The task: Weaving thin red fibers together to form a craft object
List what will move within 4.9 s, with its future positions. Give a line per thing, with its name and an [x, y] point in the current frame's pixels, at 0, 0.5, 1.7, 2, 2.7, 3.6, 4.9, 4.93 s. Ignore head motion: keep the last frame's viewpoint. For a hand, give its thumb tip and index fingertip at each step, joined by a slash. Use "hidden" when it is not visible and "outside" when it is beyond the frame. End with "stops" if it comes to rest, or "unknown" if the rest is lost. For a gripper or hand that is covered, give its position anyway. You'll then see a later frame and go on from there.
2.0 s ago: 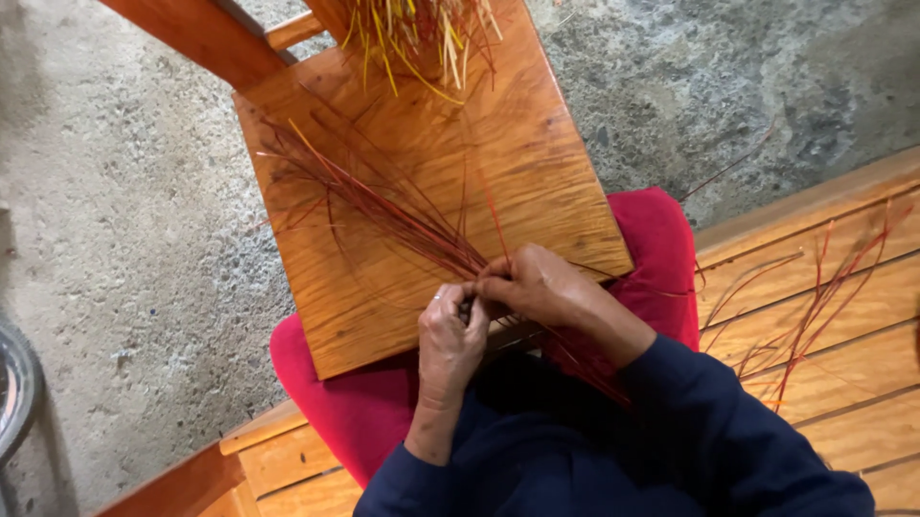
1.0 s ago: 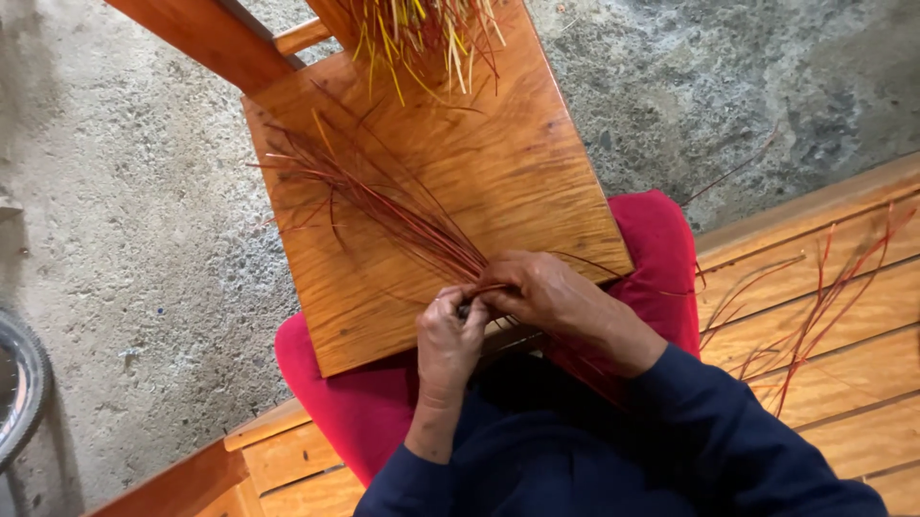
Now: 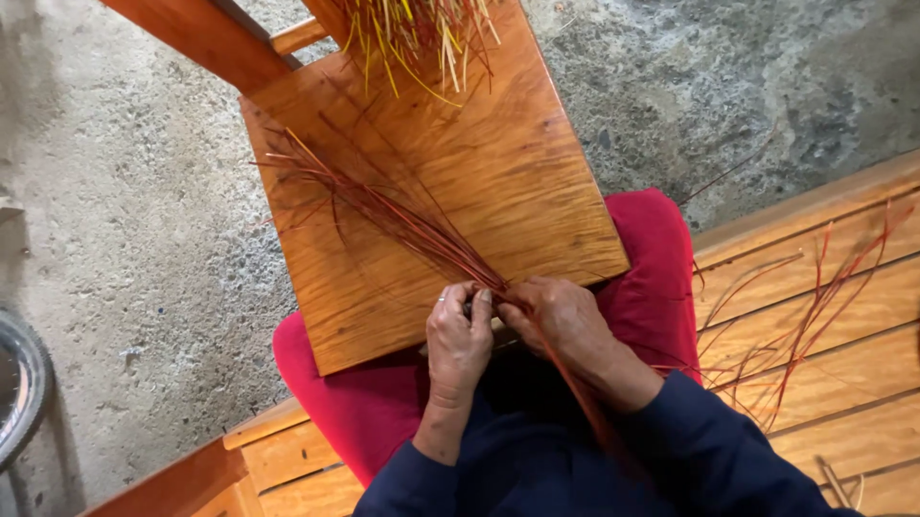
bundle of thin red fibers: [496, 289] [493, 288] [478, 278] [480, 278] [496, 287] stops
right hand: [501, 305]/[507, 302] [497, 307]/[505, 305] [480, 295]/[471, 284] [485, 295]/[476, 287] [510, 294]/[518, 287] [504, 295]/[509, 292] [505, 300]/[515, 295] [504, 301]/[516, 295]

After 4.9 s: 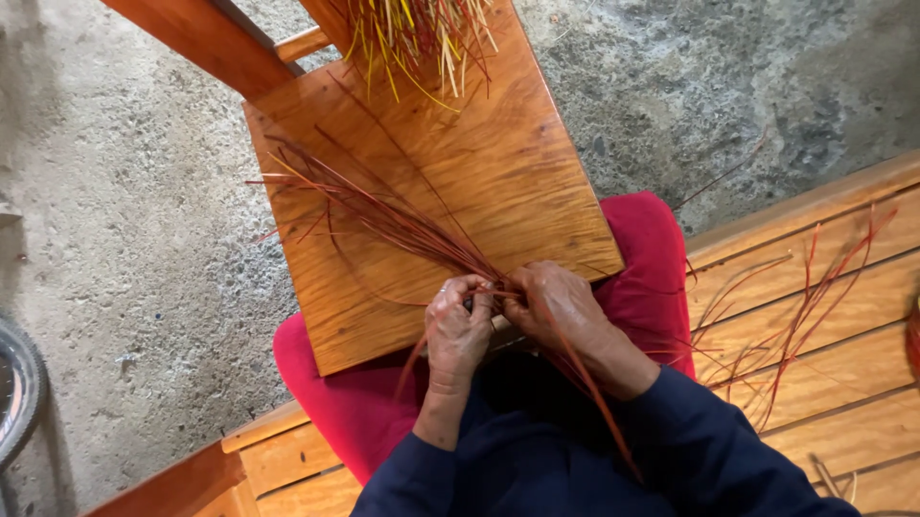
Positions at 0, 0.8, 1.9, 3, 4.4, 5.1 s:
bundle of thin red fibers: [496, 283] [481, 273] [498, 286] [506, 291] [495, 284] [475, 288]
left hand: [482, 287]/[486, 287] [491, 298]/[487, 280] [486, 284]/[483, 282] [393, 219]/[397, 229] [490, 293]/[477, 283] [466, 275]/[459, 279]
right hand: [504, 300]/[516, 295] [485, 295]/[480, 286] [609, 330]/[589, 342] [509, 300]/[514, 287] [514, 308]/[504, 290] [756, 470]/[750, 457]

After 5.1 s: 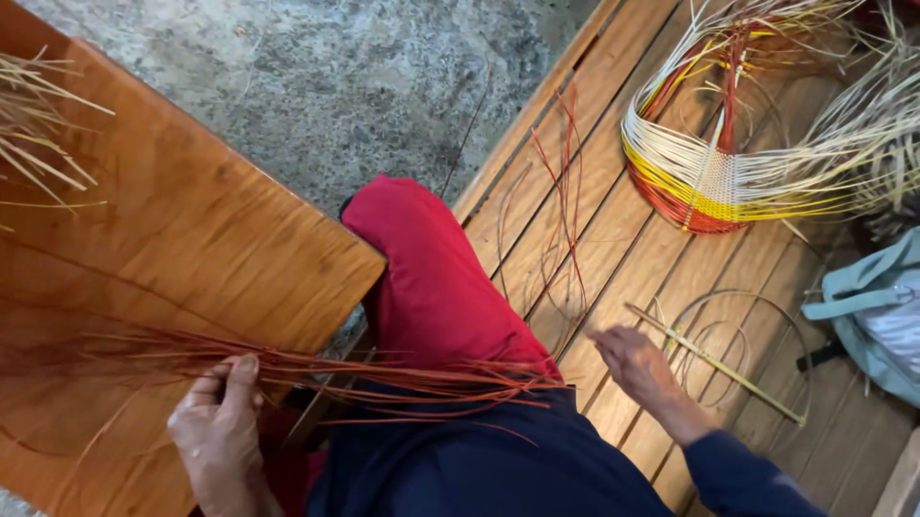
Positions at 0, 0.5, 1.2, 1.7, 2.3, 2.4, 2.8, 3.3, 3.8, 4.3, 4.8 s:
bundle of thin red fibers: [259, 366] [258, 365] [260, 376] [264, 375] [264, 375] [264, 375] [264, 375] [266, 387] [255, 386] [255, 373] [251, 369]
single red fiber strand: [569, 230] [564, 230] hidden hidden [472, 291] [465, 281] [426, 287] [375, 283] hidden hidden hidden
left hand: [246, 357]/[243, 365] [239, 368]/[251, 361] [244, 412]/[252, 396] [314, 451]/[329, 438] [395, 500]/[398, 496] [379, 508]/[389, 509] [313, 461]/[326, 463] [232, 473]/[229, 474] [221, 464]/[207, 452] [244, 396]/[234, 398] [224, 392]/[222, 391]
right hand: [593, 347]/[586, 339] [587, 317]/[589, 311] [530, 304]/[526, 305] [776, 354]/[768, 290] [444, 454]/[429, 450] [441, 372]/[430, 375] [356, 391]/[345, 386] [282, 393]/[282, 384] [260, 386]/[267, 375] [253, 377]/[259, 370] [256, 372]/[259, 366]

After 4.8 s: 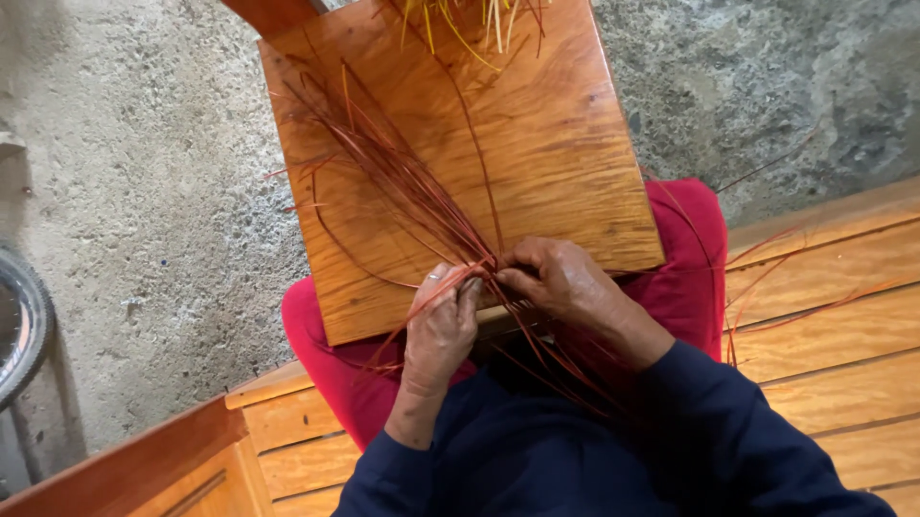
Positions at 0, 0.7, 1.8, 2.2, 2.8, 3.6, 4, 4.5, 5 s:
left hand: [481, 276]/[480, 274] [475, 277]/[475, 281] [466, 280]/[465, 280] [474, 280]/[470, 272] [477, 287]/[473, 281] [472, 292]/[470, 291] [477, 290]/[476, 293] [489, 286]/[478, 285] [483, 283]/[485, 278]
right hand: [500, 275]/[499, 272] [492, 278]/[491, 276] [496, 274]/[493, 274] [488, 276]/[489, 273] [492, 276]/[496, 274] [472, 289]/[474, 283] [466, 282]/[466, 278] [482, 286]/[478, 282] [493, 308]/[494, 299]

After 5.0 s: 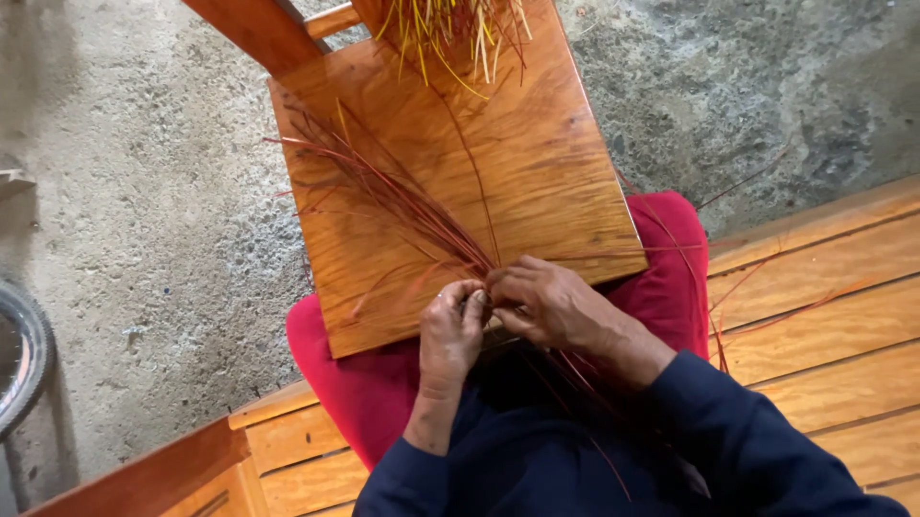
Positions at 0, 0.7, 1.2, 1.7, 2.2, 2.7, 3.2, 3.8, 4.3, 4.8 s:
right hand: [489, 314]/[489, 305] [500, 295]/[512, 303] [505, 303]/[514, 301] [497, 297]/[510, 293] [481, 275]/[485, 281] [492, 277]/[494, 268] [480, 285]/[478, 274] [491, 307]/[492, 297] [500, 292]/[519, 289] [482, 271]/[485, 275]

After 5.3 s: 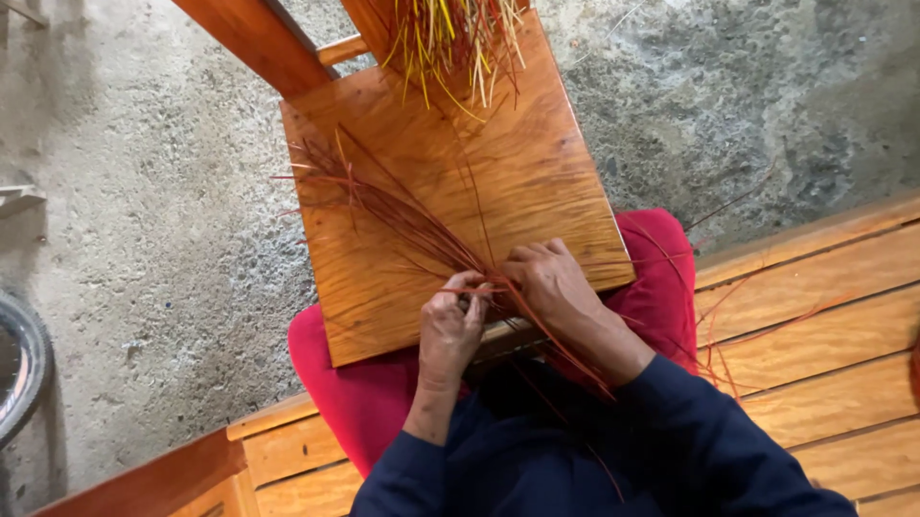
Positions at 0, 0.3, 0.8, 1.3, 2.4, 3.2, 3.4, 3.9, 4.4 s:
left hand: [484, 289]/[484, 280] [482, 286]/[483, 279] [478, 280]/[475, 274] [482, 284]/[471, 261] [465, 299]/[458, 290] [473, 283]/[463, 291] [474, 285]/[468, 291] [433, 319]/[434, 314] [463, 375]/[473, 379]
right hand: [496, 286]/[514, 291] [499, 298]/[514, 299] [499, 315]/[510, 319] outside [496, 314]/[498, 306] [832, 426]/[829, 423] [731, 453]/[743, 426] [736, 464]/[706, 454] unknown

